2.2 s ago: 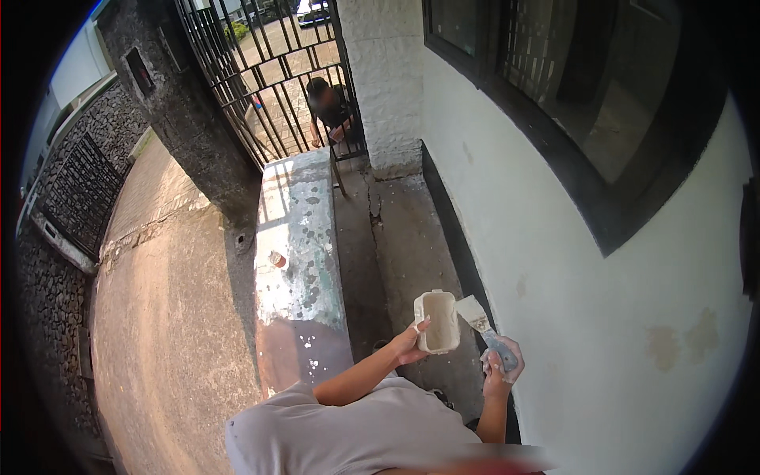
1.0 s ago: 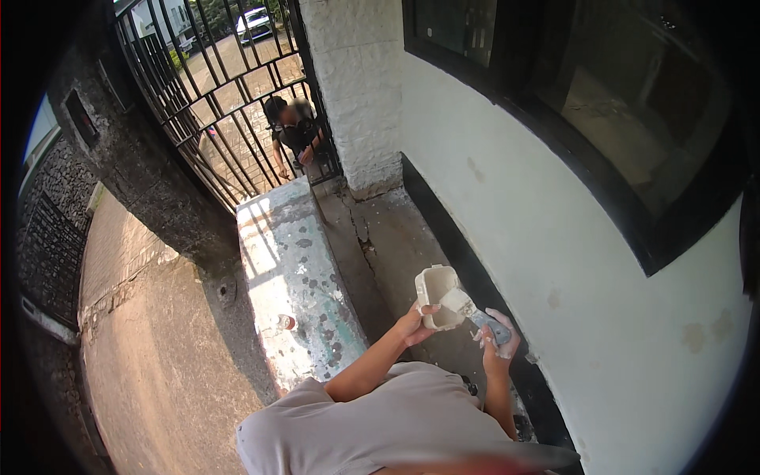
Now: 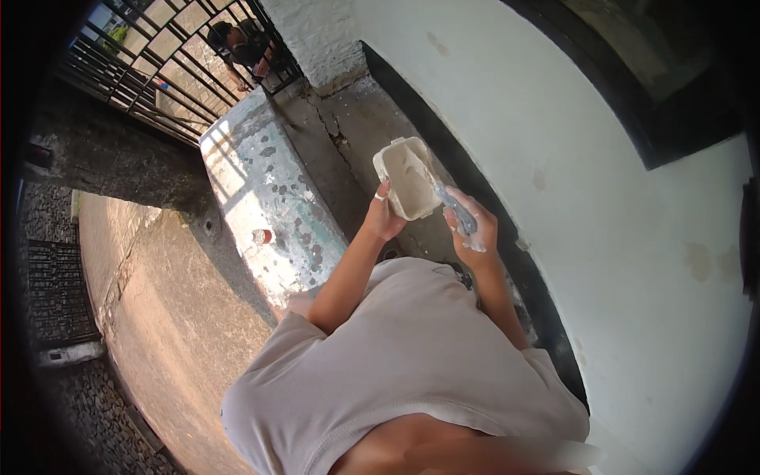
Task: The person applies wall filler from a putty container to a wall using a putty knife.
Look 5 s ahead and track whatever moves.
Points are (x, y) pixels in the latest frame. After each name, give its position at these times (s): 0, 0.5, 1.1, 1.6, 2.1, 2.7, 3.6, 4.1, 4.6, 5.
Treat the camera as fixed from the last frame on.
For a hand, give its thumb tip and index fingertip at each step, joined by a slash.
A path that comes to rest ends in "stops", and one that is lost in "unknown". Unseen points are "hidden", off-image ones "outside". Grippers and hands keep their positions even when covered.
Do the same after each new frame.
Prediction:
white plastic putty container: (410, 178) (434, 190) (422, 197) (412, 204) (412, 203) (422, 194) (424, 187) (421, 185) stops
putty knife with blue-grey handle: (446, 197) (457, 213) (457, 198) (458, 178) (462, 168) (465, 182) (464, 192) (477, 180) (472, 178) (468, 178)
left hand: (385, 180)/(412, 166) (393, 177)/(435, 171) unknown
right hand: (446, 214)/(450, 193) (454, 234)/(456, 209) (472, 221)/(467, 194) (483, 181)/(471, 168) (489, 169)/(472, 162) (492, 183)/(476, 179) (501, 195)/(482, 190) (511, 191)/(490, 183) (506, 192)/(482, 188) (497, 195)/(487, 208)

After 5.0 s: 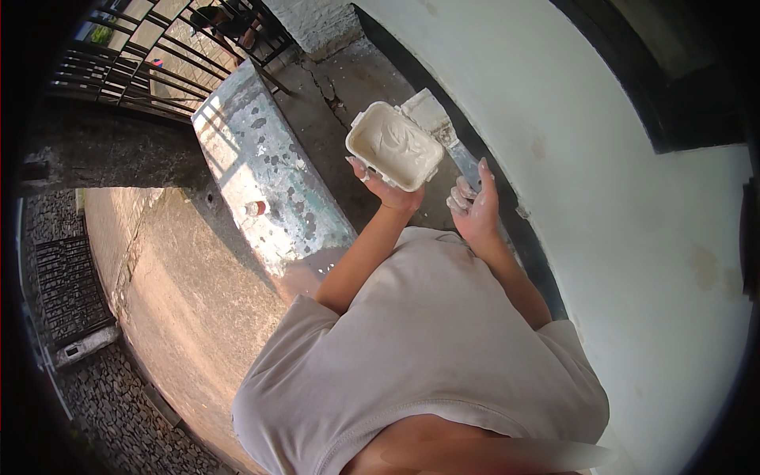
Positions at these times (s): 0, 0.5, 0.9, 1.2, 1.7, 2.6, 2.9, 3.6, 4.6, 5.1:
white plastic putty container: (394, 146) (397, 148) (401, 141) (400, 137) (396, 142) (389, 143) (386, 149) (390, 156) (391, 165) (388, 158)
putty knife with blue-grey handle: (451, 142) (471, 139) (445, 181) (453, 194) (472, 156) (456, 161) (478, 145) (454, 140) (439, 162) (445, 154)
left hand: (347, 158)/(372, 119) (348, 154)/(383, 120) (355, 142)/(399, 115) (355, 134)/(398, 113) (351, 144)/(393, 120) (346, 141)/(381, 119) (342, 139)/(392, 121) (343, 149)/(391, 123) (349, 171)/(376, 138) (346, 163)/(370, 134)
right hand: (483, 161)/(472, 174) (505, 157)/(484, 152) (466, 206)/(459, 183) (472, 220)/(462, 199) (507, 175)/(492, 168) (479, 178)/(477, 164) (503, 164)/(498, 155) (483, 156)/(472, 159) (456, 181)/(445, 189) (469, 172)/(457, 178)

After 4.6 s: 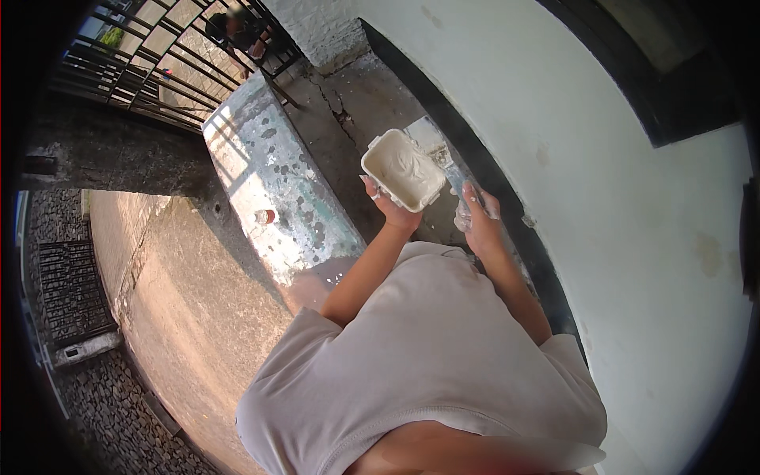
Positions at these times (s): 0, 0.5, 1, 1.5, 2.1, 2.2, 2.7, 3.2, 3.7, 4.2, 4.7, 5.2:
white plastic putty container: (403, 170) (399, 164) (397, 155) (383, 144) (379, 139) (383, 141) (378, 144) (399, 147) (417, 145) (426, 135) (417, 127) (389, 93)
putty knife with blue-grey handle: (449, 167) (454, 159) (442, 155) (421, 156) (428, 159) (423, 162) (424, 157) (441, 179) (464, 155) (478, 162) (463, 140) (435, 108)
left hand: (362, 175)/(388, 145) (359, 168)/(382, 141) (355, 146)/(390, 132) (346, 130)/(382, 122) (341, 125)/(381, 115) (345, 125)/(383, 116) (347, 130)/(380, 123) (375, 142)/(390, 127) (383, 141)/(406, 129) (392, 129)/(419, 118) (387, 119)/(411, 112) (362, 80)/(391, 79)
right hand: (465, 185)/(455, 193) (478, 175)/(466, 182) (468, 176)/(464, 152) (454, 182)/(439, 151) (449, 181)/(451, 160) (440, 181)/(444, 163) (443, 164)/(449, 155) (458, 174)/(469, 188) (485, 171)/(488, 174) (491, 188)/(500, 172) (489, 149)/(483, 156) (450, 134)/(452, 118)

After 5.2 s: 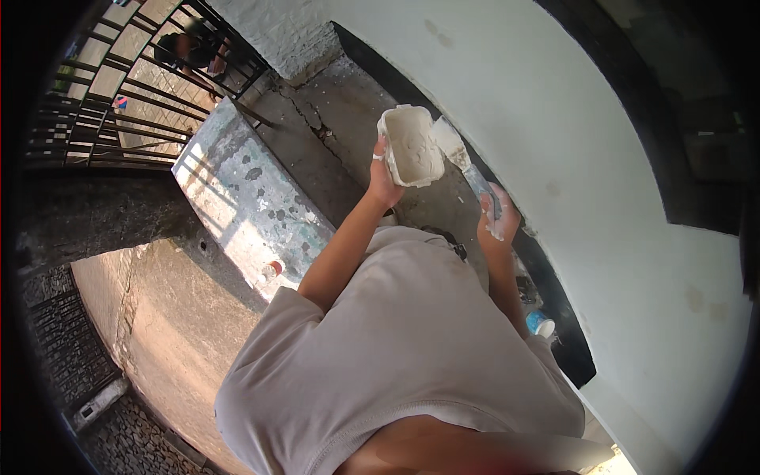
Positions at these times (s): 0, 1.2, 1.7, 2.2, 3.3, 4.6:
white plastic putty container: (411, 146) (417, 126) (416, 126) (446, 147) (424, 154) (399, 94)
putty knife with blue-grey handle: (468, 170) (476, 150) (473, 150) (511, 164) (490, 156) (500, 176)
left hand: (380, 134)/(408, 124) (391, 105)/(422, 104) (388, 106)/(420, 102) (419, 126)/(446, 122) (397, 143)/(422, 136) (386, 74)/(411, 83)
right hand: (484, 199)/(488, 184) (499, 178)/(487, 188) (502, 173)/(489, 186) (524, 189)/(506, 200) (501, 184)/(491, 180) (488, 185)/(509, 179)

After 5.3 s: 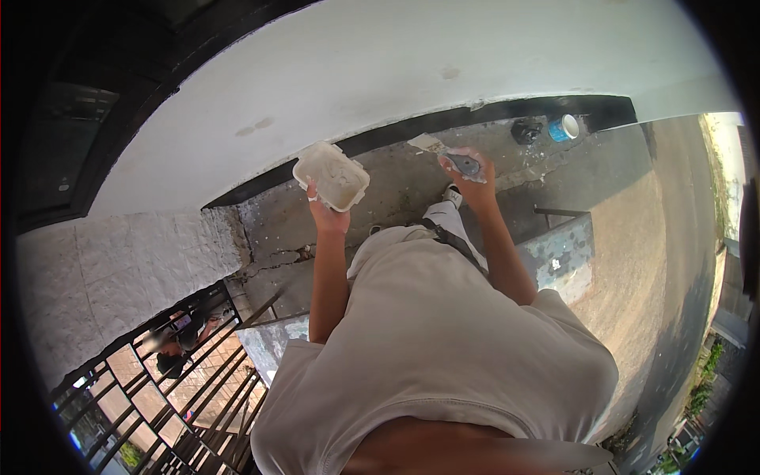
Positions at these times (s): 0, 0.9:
white plastic putty container: (331, 177) (508, 109)
putty knife with blue-grey handle: (448, 156) (605, 123)
left hand: (307, 178)/(323, 158) (494, 91)/(502, 93)
right hand: (443, 162)/(450, 153) (608, 129)/(605, 124)

